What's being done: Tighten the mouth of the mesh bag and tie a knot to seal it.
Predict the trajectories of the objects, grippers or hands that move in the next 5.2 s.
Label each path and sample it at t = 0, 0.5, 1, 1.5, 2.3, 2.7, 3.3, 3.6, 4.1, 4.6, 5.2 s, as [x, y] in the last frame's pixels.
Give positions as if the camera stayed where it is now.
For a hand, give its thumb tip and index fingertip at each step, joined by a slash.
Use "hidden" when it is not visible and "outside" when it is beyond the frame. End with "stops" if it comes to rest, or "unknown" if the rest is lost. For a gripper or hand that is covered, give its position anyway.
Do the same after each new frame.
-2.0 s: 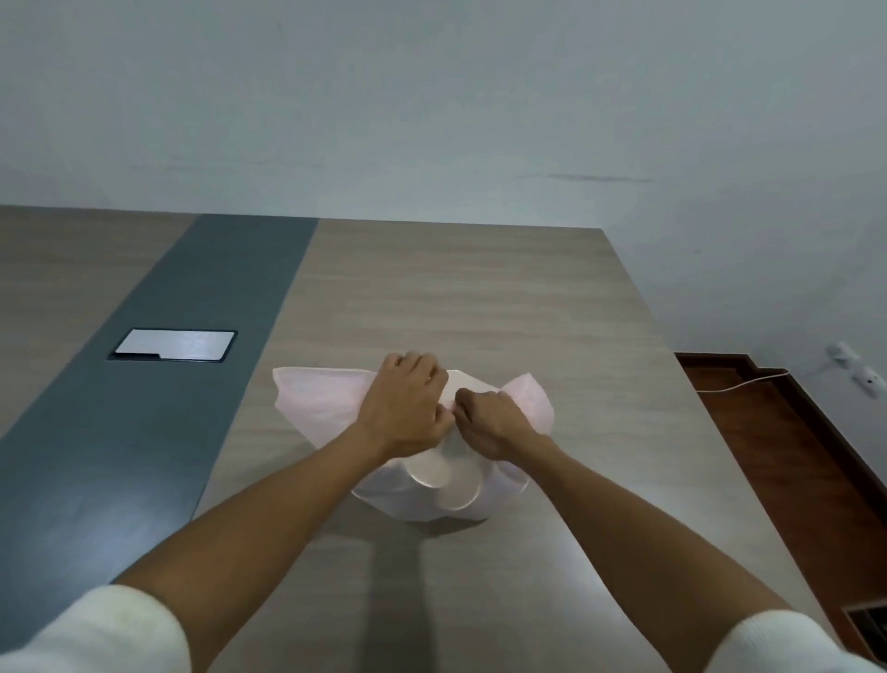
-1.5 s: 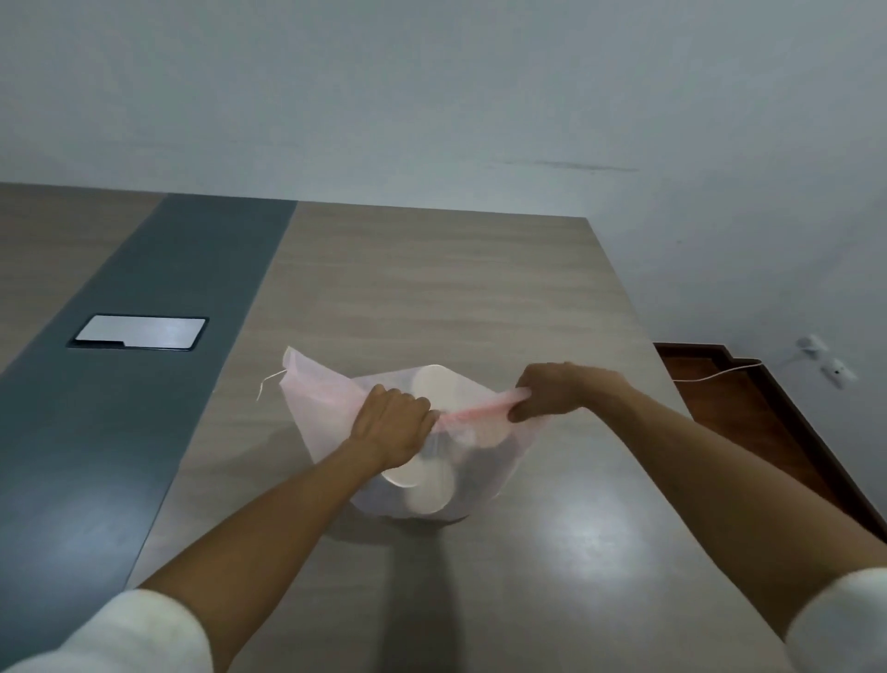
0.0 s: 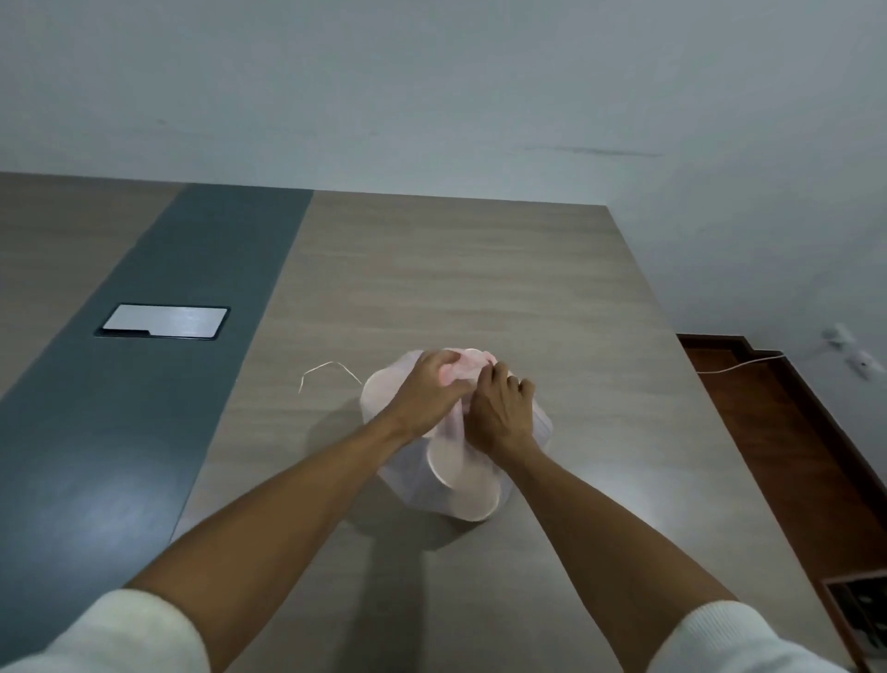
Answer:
pink mesh bag of paper cups: [452, 441] [465, 432] [470, 468] [464, 475] [450, 461] [456, 453] [459, 442] [458, 441] [476, 449] [480, 442] [479, 450]
left hand: [475, 380]/[471, 365] [460, 354]/[459, 352] [436, 325]/[480, 356] [483, 355]/[468, 382] [455, 361]/[469, 365] [459, 366]/[471, 396] [429, 365]/[422, 386] [428, 374]/[403, 395] [457, 387]/[418, 394] [474, 371]/[472, 379] [499, 383]/[501, 386]
right hand: [466, 401]/[482, 370] [497, 358]/[504, 355] [506, 350]/[499, 371] [480, 366]/[479, 371] [471, 358]/[468, 371] [497, 324]/[492, 361] [487, 416]/[491, 424] [492, 415]/[490, 417] [495, 375]/[502, 389] [514, 383]/[523, 367] [514, 385]/[505, 384]

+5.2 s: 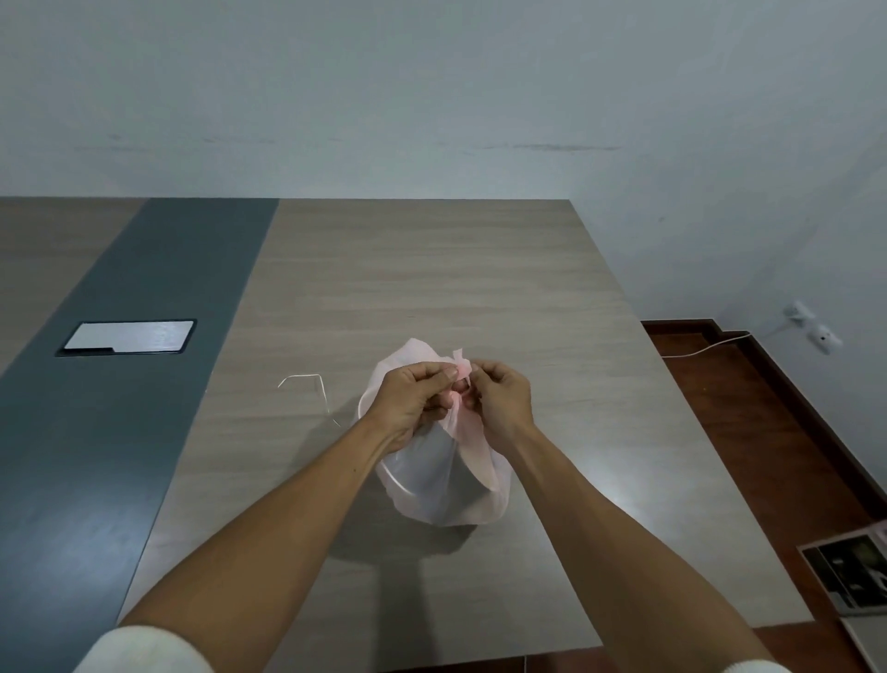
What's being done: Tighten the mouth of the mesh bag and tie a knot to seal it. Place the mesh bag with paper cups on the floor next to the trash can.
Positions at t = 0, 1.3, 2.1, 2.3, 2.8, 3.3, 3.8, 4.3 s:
pink mesh bag of paper cups: [441, 440] [437, 442] [429, 433] [428, 433] [421, 434] [486, 373] [752, 444] outside
left hand: [455, 373]/[458, 376] [438, 390]/[439, 394] [412, 369]/[399, 374] [404, 381]/[390, 375] [388, 410]/[380, 399] [442, 344]/[435, 326] [704, 396]/[675, 366] outside
right hand: [473, 375]/[464, 374] [457, 376]/[450, 366] [459, 392]/[465, 398] [462, 393]/[466, 390] [487, 410]/[488, 416] [572, 381]/[607, 382] [873, 487]/outside outside

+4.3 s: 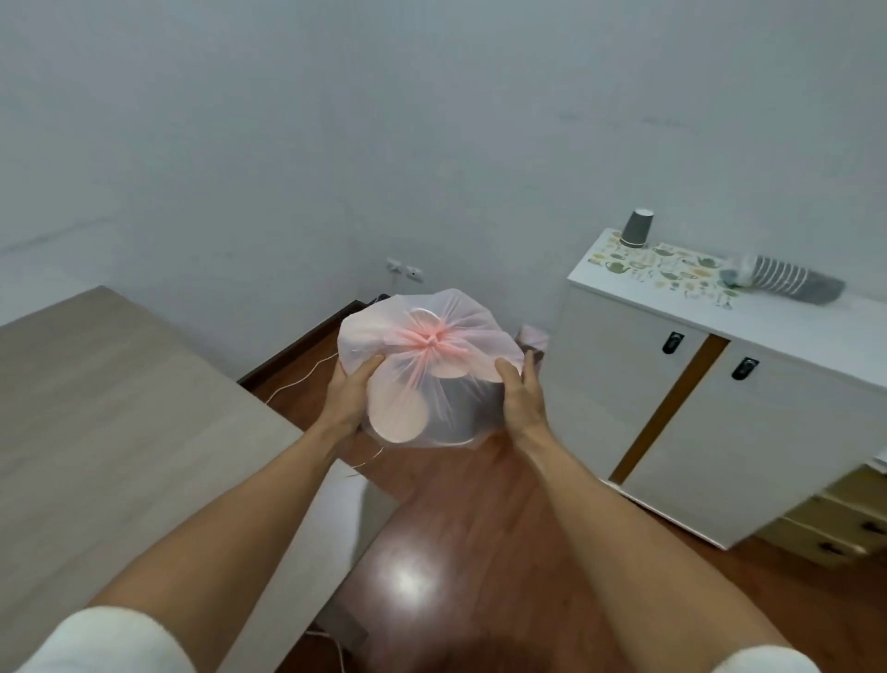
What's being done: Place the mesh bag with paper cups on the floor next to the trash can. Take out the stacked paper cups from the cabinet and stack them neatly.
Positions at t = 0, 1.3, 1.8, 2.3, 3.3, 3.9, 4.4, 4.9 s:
pink mesh bag of paper cups: [431, 369] [480, 266] [482, 284] [472, 334] [484, 366] stops
left hand: [384, 351]/[369, 339] [464, 222]/[465, 220] [466, 237]/[453, 252] [457, 301]/[451, 302] [462, 344]/[463, 345] [468, 265]/[468, 264] [509, 213]/[504, 220] [607, 217]/[597, 223]
right hand: [494, 357]/[523, 346] [524, 244]/[530, 247] [513, 259]/[518, 267] [486, 330]/[489, 333] [485, 360]/[497, 364] [496, 284]/[493, 286] [537, 237]/[543, 244] [650, 242]/[654, 243]

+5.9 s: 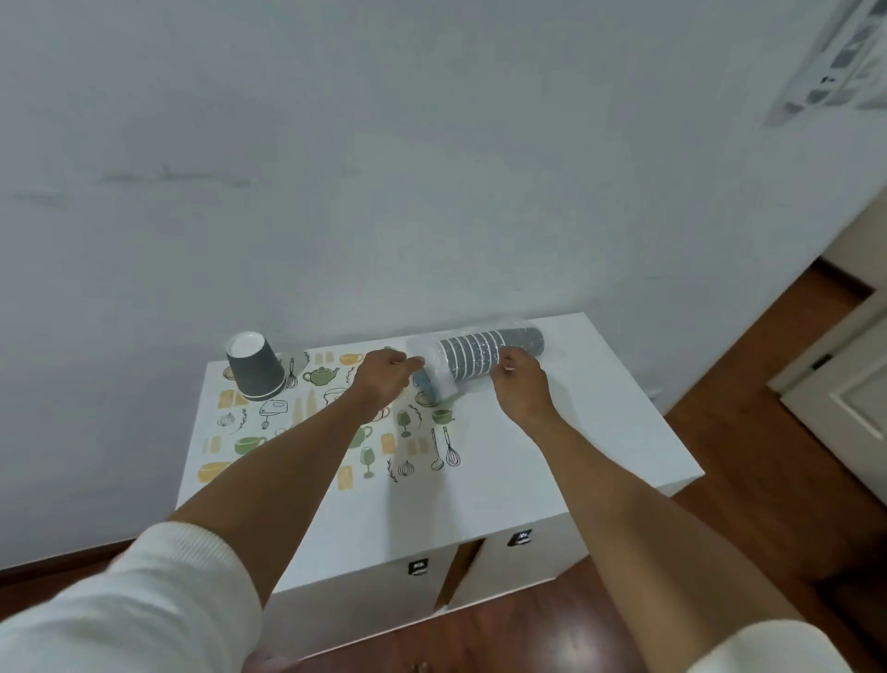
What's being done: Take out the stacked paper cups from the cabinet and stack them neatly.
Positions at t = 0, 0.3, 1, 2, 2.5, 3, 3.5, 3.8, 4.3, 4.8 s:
stack of gray paper cups: [464, 357] [460, 357] [446, 360] [397, 372] [395, 376] [323, 296] [229, 320] [248, 351] [252, 366] [252, 366]
stack of gray paper cups: [510, 344] [513, 344] [477, 359] [430, 366] [430, 374] [410, 322] [354, 365] [358, 368] [371, 370] [370, 371]
clear plastic cup packaging: [474, 358] [470, 359] [454, 361] [420, 370] [421, 377] [393, 324] [346, 366] [349, 372] [364, 372] [397, 368]
left hand: [422, 359]/[411, 378] [431, 354]/[410, 350] [418, 347]/[414, 346] [397, 393]/[377, 347] [409, 387]/[393, 364] [328, 288]/[310, 309] [248, 334]/[211, 314] [265, 363]/[230, 341] [317, 350]/[309, 345] [349, 361]/[336, 348]
right hand: [501, 371]/[498, 362] [482, 352]/[485, 326] [497, 364]/[483, 334] [440, 398]/[409, 327] [437, 399]/[417, 356] [402, 345]/[410, 303] [353, 386]/[349, 343] [356, 389]/[349, 344] [419, 394]/[376, 329] [441, 354]/[430, 352]

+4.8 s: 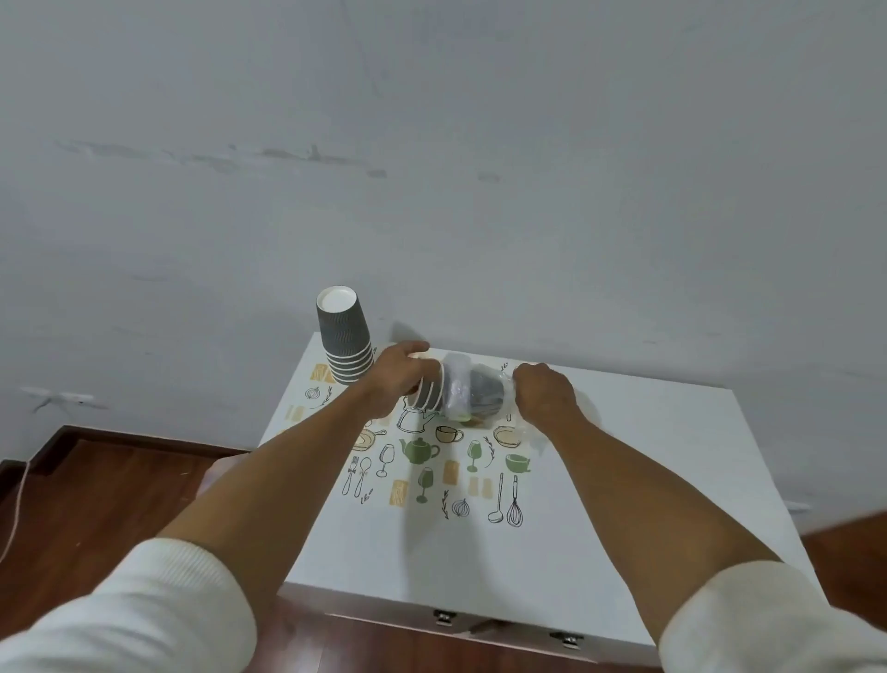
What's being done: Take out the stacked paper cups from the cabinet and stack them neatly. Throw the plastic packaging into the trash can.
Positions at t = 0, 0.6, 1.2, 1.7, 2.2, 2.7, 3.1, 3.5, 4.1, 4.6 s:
stack of gray paper cups: [455, 389] [460, 400] [357, 257] [339, 291] [349, 302] stops
clear plastic cup packaging: [485, 390] [483, 397] [463, 374] [413, 373] [403, 365] [283, 467] [193, 490] [88, 467] [96, 512] [202, 536]
left hand: [435, 376]/[428, 356] [461, 428]/[449, 370] [383, 291]/[344, 263] [343, 324]/[317, 286] [340, 376]/[331, 378] [269, 428]/[285, 415] [154, 434]/[171, 414] [82, 478]/[99, 440] [82, 481]/[107, 493] [180, 539]/[188, 540]
right hand: [536, 395]/[525, 388] [494, 418]/[479, 370] [483, 375]/[484, 354] [428, 378]/[435, 347] [387, 381]/[424, 347] [312, 450]/[330, 440] [237, 479]/[237, 469] [90, 465]/[127, 429] [150, 485]/[133, 485] [221, 540]/[238, 527]

